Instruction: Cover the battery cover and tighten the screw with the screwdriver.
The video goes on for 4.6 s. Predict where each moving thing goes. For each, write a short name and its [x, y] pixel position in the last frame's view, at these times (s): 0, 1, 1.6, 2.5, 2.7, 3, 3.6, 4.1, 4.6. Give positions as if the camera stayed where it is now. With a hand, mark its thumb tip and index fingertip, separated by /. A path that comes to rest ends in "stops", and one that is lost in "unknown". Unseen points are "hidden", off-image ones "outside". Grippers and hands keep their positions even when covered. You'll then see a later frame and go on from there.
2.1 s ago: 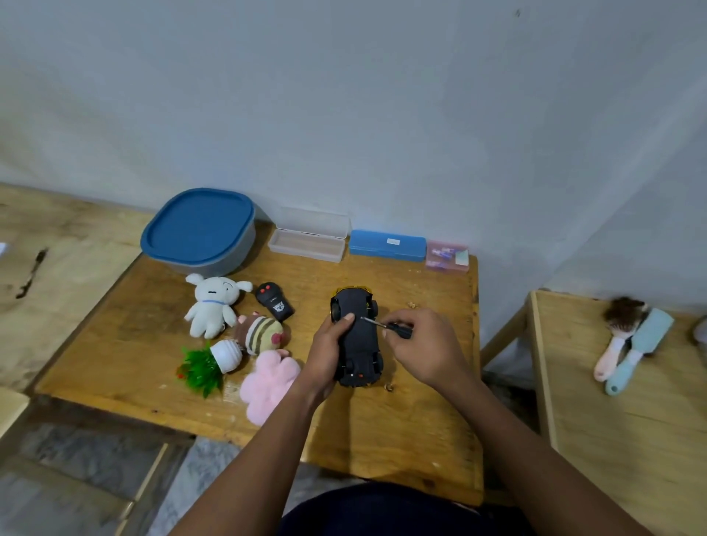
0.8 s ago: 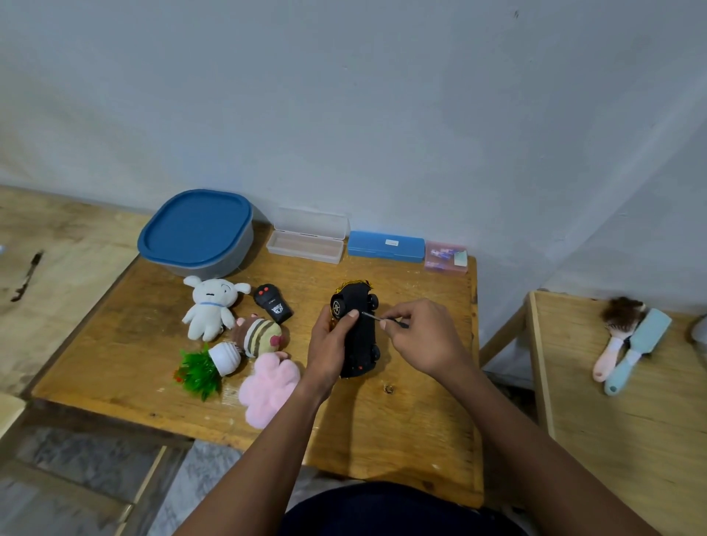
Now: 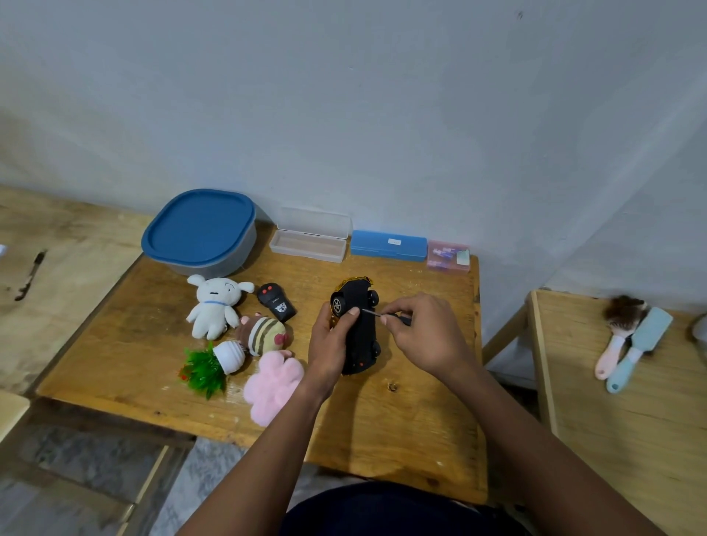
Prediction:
yellow toy car with black underside: [357, 326] [358, 332] [357, 334] [362, 333] [362, 333] [362, 328] [367, 327] [367, 328] [372, 329]
left hand: [357, 308]/[356, 297] [355, 314]/[356, 301] [355, 314]/[357, 306] [358, 314]/[361, 305] [359, 315]/[362, 304] [359, 309]/[362, 301] [363, 307]/[366, 299] [365, 308]/[367, 297] [370, 308]/[373, 300]
right hand: [382, 312]/[377, 311] [380, 316]/[392, 324] [381, 316]/[388, 311] [384, 305]/[396, 322] [383, 310]/[392, 324] [392, 309]/[394, 308] [393, 308]/[395, 307] [394, 325]/[394, 309] [391, 301]/[408, 316]

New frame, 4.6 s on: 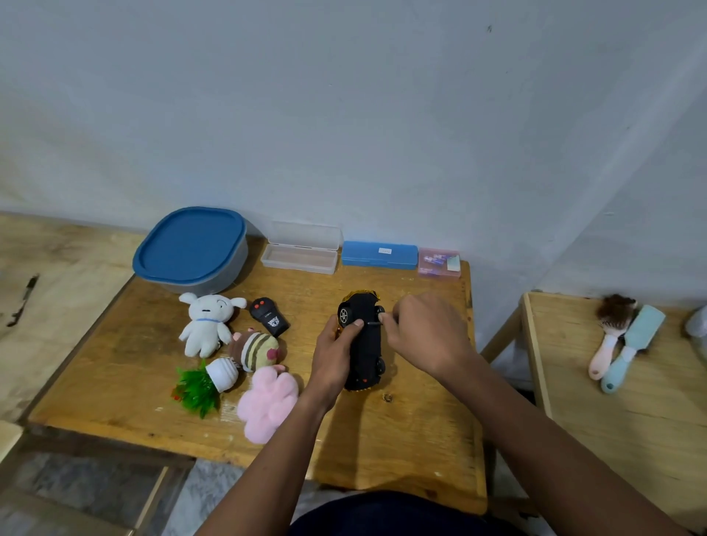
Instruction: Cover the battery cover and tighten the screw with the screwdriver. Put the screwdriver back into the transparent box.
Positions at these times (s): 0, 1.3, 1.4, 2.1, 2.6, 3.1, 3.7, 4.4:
yellow toy car with black underside: [362, 340] [360, 334] [360, 332] [362, 328] [392, 330] [397, 332] [400, 336] [404, 339]
black-handled screwdriver: [378, 323] [378, 315] [378, 315] [398, 312] [417, 341] [434, 355] [432, 352] [348, 273]
left hand: [359, 320]/[363, 312] [358, 314]/[360, 300] [358, 313]/[360, 300] [350, 305]/[364, 305] [391, 329]/[387, 306] [416, 337]/[394, 322] [424, 343]/[393, 323] [317, 274]/[304, 255]
right hand: [379, 312]/[397, 327] [377, 308]/[396, 323] [379, 308]/[394, 319] [388, 312]/[399, 323] [409, 329]/[405, 331] [430, 351]/[426, 349] [424, 346]/[426, 347] [347, 279]/[353, 272]

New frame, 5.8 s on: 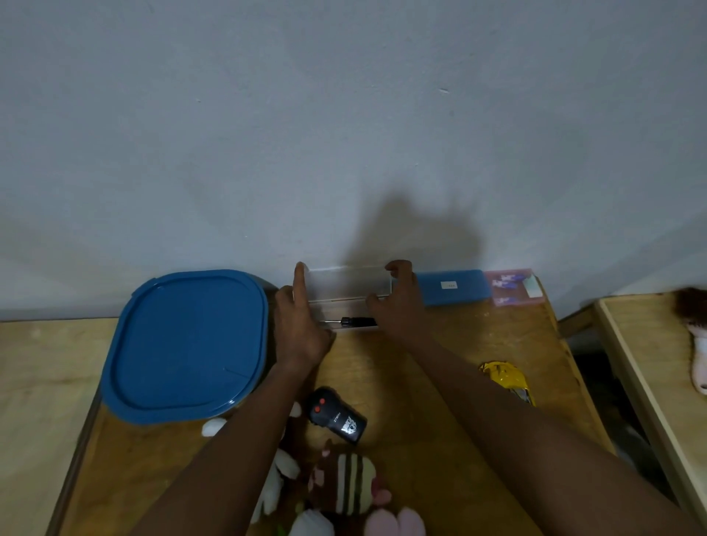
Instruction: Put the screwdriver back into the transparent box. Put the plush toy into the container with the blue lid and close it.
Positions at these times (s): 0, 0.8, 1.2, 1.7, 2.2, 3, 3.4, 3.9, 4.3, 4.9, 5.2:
blue container lid: [187, 345] [187, 345] [187, 345] [187, 345] [187, 345] [193, 348] [182, 352] [186, 346] [185, 346] [178, 345] [144, 368]
left hand: [334, 336]/[297, 264] [333, 333]/[322, 306] [333, 323]/[324, 290] [339, 331]/[329, 290] [226, 457]/[203, 420] [138, 382]/[121, 369] [106, 382]/[86, 394] [121, 363]/[104, 375] [121, 363]/[108, 368] [108, 361]/[112, 363] [56, 396]/[57, 369]
right hand: [372, 297]/[386, 268] [384, 326]/[380, 318] [386, 314]/[379, 307] [375, 349]/[365, 321] [290, 491]/[282, 461] [233, 385]/[251, 363] [234, 384]/[244, 394] [246, 367]/[266, 349] [243, 368]/[262, 346] [241, 363]/[275, 338] [214, 399]/[248, 373]

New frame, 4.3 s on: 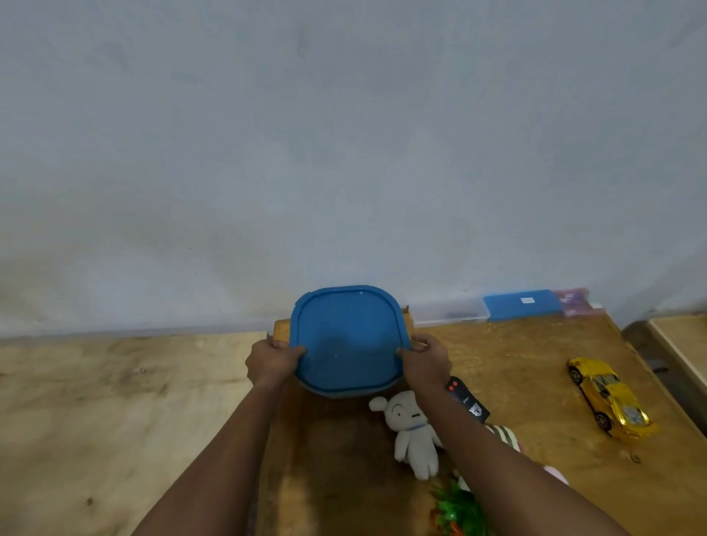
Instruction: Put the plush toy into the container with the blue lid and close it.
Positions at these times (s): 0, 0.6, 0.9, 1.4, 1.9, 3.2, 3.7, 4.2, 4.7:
blue container lid: [349, 338] [349, 335] [340, 345] [342, 502] [333, 522] [332, 506] stops
white plush dog: [412, 431] [412, 431] [412, 431] [412, 431] [412, 431] [410, 422] [410, 415] [406, 382] [339, 342]
black remote control: [468, 400] [468, 400] [468, 400] [468, 400] [468, 400] [461, 393] [464, 386] [475, 344] [404, 307]
left hand: [305, 350]/[292, 355] [300, 347]/[299, 350] [283, 364]/[272, 349] outside/[252, 525] outside [440, 428]/[395, 403] [437, 431]/[404, 405] [440, 400]/[400, 368] [356, 351]/[336, 325]
right hand: [402, 351]/[411, 336] [405, 345]/[422, 328] [399, 366]/[418, 348] [409, 533]/[414, 501] outside/[394, 525] [466, 392]/[464, 372] [467, 398]/[470, 381] [470, 358]/[473, 334] [405, 315]/[401, 296]

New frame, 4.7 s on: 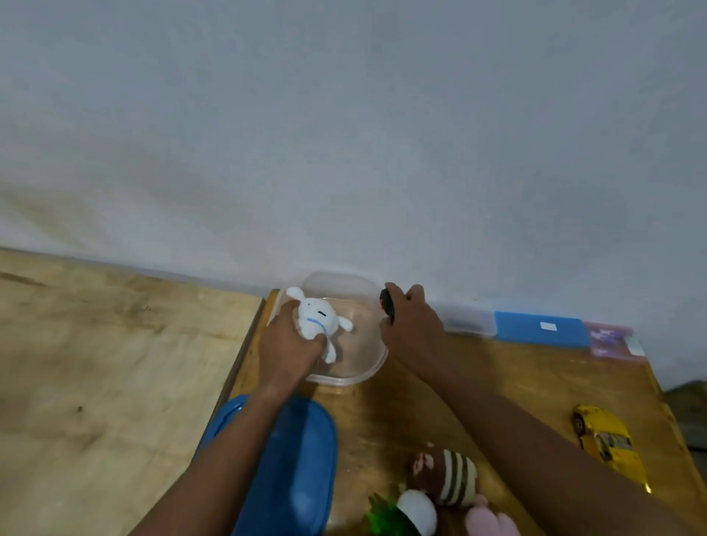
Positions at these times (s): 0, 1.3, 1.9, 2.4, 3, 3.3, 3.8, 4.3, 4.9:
white plush dog: [316, 325] [308, 312] stops
black remote control: [388, 304] [362, 308] stops
brown striped plush bee: [444, 476] [444, 476] [444, 476] [448, 480] [438, 465] [439, 401] [339, 280] [340, 312] [341, 326]
pink flower plush: [490, 522] [490, 522] [490, 522] outside outside [465, 477] [349, 336] [343, 366] [358, 368]
small toy plant in white pot: [403, 516] [403, 516] [415, 512] [410, 511] [386, 502] [368, 441] [314, 329] [317, 348] [320, 358]
left hand: [322, 339]/[309, 308] [357, 390]/[340, 360] outside/[413, 492] [440, 535]/[406, 495] [412, 522]/[382, 483] [394, 461]/[366, 422] [320, 349]/[312, 310] [317, 360]/[328, 330] [312, 358]/[323, 334]
right hand: [386, 313]/[387, 292] [391, 358]/[396, 331] [468, 531]/[464, 455] outside/[476, 465] [469, 483]/[461, 474] [471, 419]/[469, 420] [359, 292]/[360, 286] [350, 331]/[351, 321] [340, 340]/[330, 311]

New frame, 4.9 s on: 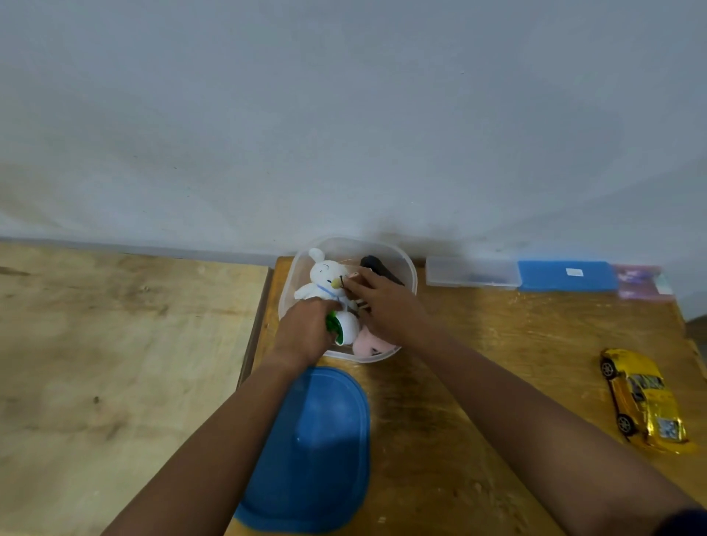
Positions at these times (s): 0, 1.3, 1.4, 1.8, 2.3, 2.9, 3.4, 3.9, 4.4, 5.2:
blue container lid: [305, 449] [312, 460] [316, 466] [326, 447] [344, 318] [348, 295] [349, 296] [348, 296] [352, 291] [354, 292]
left hand: [334, 328]/[341, 302] [289, 477]/[237, 475] [280, 497]/[241, 497] [270, 509]/[257, 492] [272, 338]/[270, 324] [284, 295]/[280, 286] [287, 292]/[291, 305] [293, 267]/[284, 276] [296, 267]/[306, 271] [294, 266]/[284, 288]
right hand: [360, 307]/[345, 277] [366, 455]/[368, 427] [373, 450]/[370, 431] [396, 429]/[396, 413] [406, 318]/[411, 301] [411, 295]/[415, 286] [408, 296]/[406, 293] [403, 271]/[406, 276] [408, 260]/[404, 277] [420, 264]/[410, 284]

